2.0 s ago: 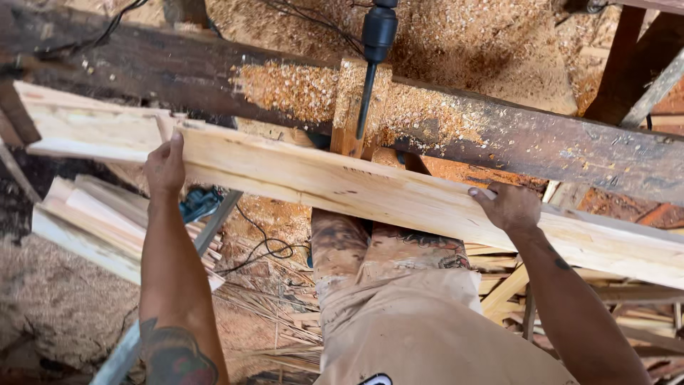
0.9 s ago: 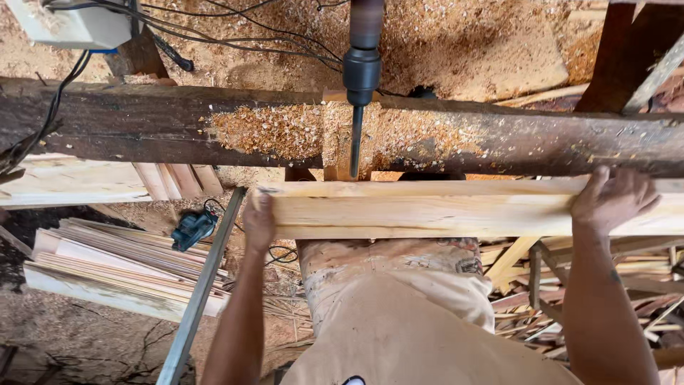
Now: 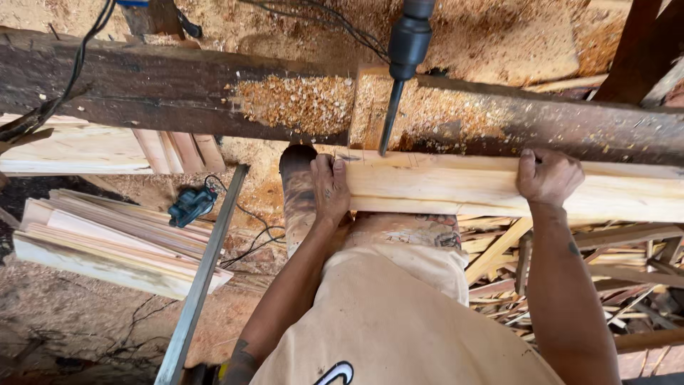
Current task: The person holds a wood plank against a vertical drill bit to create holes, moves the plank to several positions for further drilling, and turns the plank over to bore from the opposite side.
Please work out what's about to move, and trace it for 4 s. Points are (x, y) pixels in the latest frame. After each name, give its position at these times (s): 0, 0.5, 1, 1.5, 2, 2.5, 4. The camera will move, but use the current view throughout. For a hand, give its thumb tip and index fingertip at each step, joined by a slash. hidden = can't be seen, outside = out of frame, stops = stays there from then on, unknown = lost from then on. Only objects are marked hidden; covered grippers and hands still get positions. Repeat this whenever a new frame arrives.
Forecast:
long pale wood plank: (502, 187) (505, 183) (512, 188) (515, 184) (519, 185) (558, 179) (565, 178)
left hand: (339, 160)/(334, 168) (350, 159)/(339, 164) (351, 158)/(338, 161) (352, 157)/(340, 155) (352, 155)/(338, 149) (351, 153)/(338, 149) (331, 121)/(328, 138)
right hand: (529, 150)/(530, 154) (541, 154)/(538, 152) (542, 155)/(538, 158) (539, 159)/(532, 160) (541, 163)/(534, 169) (475, 156)/(493, 157) (477, 122)/(488, 136)

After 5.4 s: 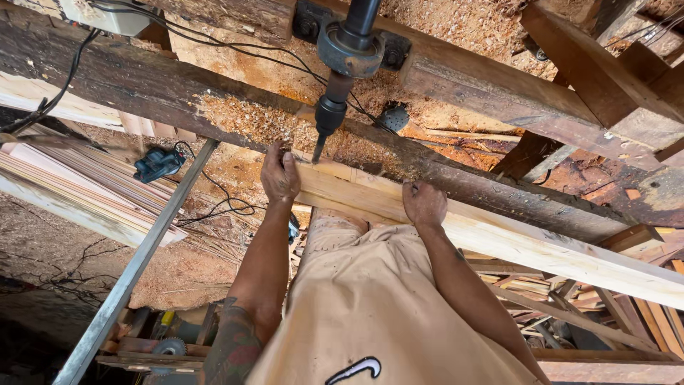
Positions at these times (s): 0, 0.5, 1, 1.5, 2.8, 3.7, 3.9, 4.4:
long pale wood plank: (470, 228) (472, 226) (437, 219) (446, 231) (405, 216) (405, 214) (404, 217) (421, 217)
left hand: (287, 151)/(280, 141) (288, 144)/(279, 132) (286, 140)/(278, 134) (288, 156)/(279, 148) (257, 147)/(266, 155) (252, 141)/(260, 150) (251, 139)/(259, 147) (257, 151)/(262, 156)
right hand: (406, 180)/(413, 186) (409, 170)/(415, 179) (429, 170)/(444, 180) (436, 182)/(449, 189) (409, 173)/(419, 185) (405, 171)/(414, 180) (405, 171)/(417, 177) (399, 168)/(404, 167)

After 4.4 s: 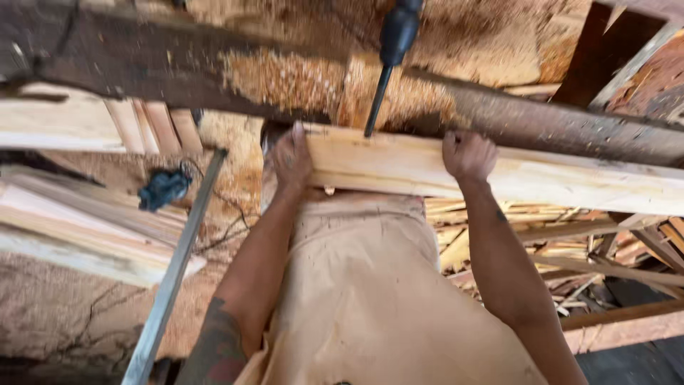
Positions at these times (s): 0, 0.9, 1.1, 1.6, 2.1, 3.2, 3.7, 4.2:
long pale wood plank: (494, 176) (503, 174) (504, 178) (506, 179) (512, 178) (511, 167) (516, 161) (497, 165)
left hand: (296, 129)/(297, 139) (295, 135)/(300, 150) (295, 139)/(299, 154) (292, 135)/(297, 151) (294, 136)/(291, 144) (296, 104)/(304, 126) (301, 79)/(291, 99) (306, 105)/(312, 109)
right hand: (454, 130)/(456, 130) (451, 151)/(449, 157) (450, 152)/(449, 156) (452, 151)/(453, 154) (453, 148)/(455, 150) (456, 129)/(457, 136) (456, 119)/(461, 129) (458, 120)/(463, 127)

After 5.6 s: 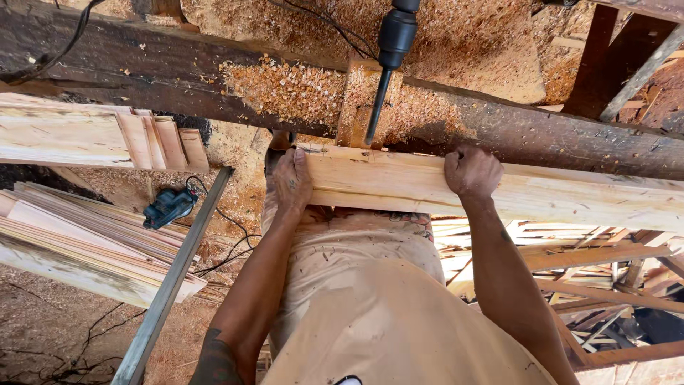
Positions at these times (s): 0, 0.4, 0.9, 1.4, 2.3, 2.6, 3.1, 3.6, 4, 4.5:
long pale wood plank: (502, 191) (502, 185) (486, 182) (489, 177) (523, 178) (529, 179) (535, 175) (543, 170) (544, 168) (545, 157)
left hand: (299, 150)/(301, 167) (304, 151)/(308, 163) (316, 148)/(312, 157) (319, 144)/(313, 152) (323, 147)/(321, 150) (324, 147)/(324, 153) (326, 142)/(323, 150) (327, 137)/(323, 144) (330, 131)/(324, 140) (327, 121)/(322, 131)
right hand: (457, 152)/(458, 155) (461, 150)/(460, 152) (474, 156)/(475, 169) (476, 150)/(475, 156) (480, 158)/(475, 164) (483, 159)/(481, 168) (485, 158)/(479, 162) (488, 155)/(481, 160) (489, 151)/(481, 156) (489, 144)/(482, 148)

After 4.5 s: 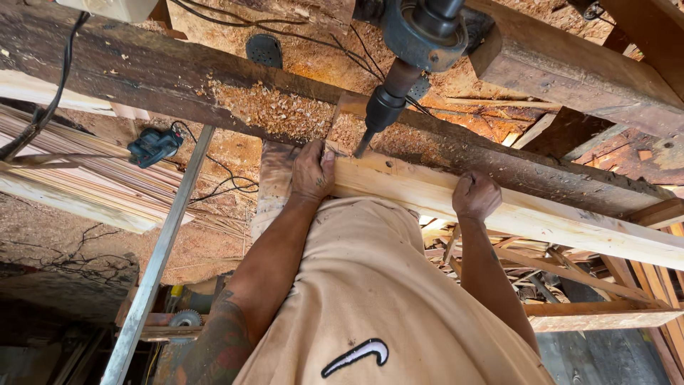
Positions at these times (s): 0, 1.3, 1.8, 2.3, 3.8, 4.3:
long pale wood plank: (507, 214) (484, 214) (481, 208) (482, 208) (490, 205) (497, 205)
left hand: (331, 150)/(324, 149) (316, 152)/(308, 140) (316, 150)/(312, 146) (312, 148)/(309, 146) (316, 146)/(310, 149) (317, 144)/(312, 148)
right hand: (470, 177)/(464, 177) (457, 166)/(456, 164) (458, 162)/(455, 163) (458, 161)/(455, 169) (458, 170)/(452, 171) (460, 169)/(456, 172)

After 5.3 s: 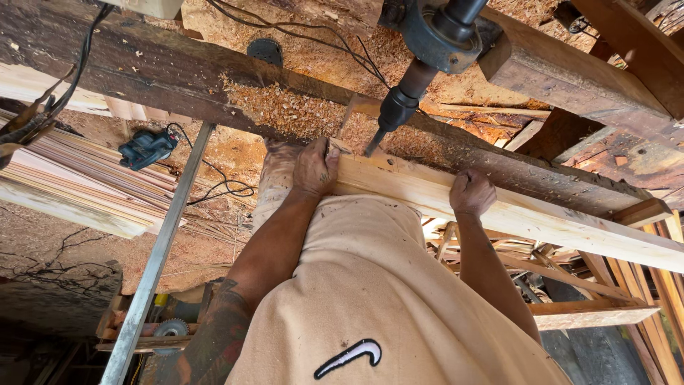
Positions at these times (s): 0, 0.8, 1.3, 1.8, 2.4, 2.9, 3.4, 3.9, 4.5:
long pale wood plank: (502, 211) (493, 211) (478, 212) (473, 210) (473, 207) (477, 209) (483, 205) (487, 206) (490, 203)
left hand: (336, 147)/(326, 151) (337, 133)/(322, 122) (320, 151)/(315, 145) (317, 146)/(312, 145) (315, 149)/(309, 148) (317, 149)/(311, 151) (318, 148)/(312, 150) (321, 146)/(313, 148) (324, 138)/(315, 143)
right hand: (466, 175)/(459, 175) (465, 169)/(463, 171) (450, 167)/(448, 169) (447, 166)/(444, 170) (446, 169)/(443, 176) (449, 172)/(442, 177) (450, 171)/(444, 175) (451, 170)/(446, 173) (455, 170)/(451, 175)

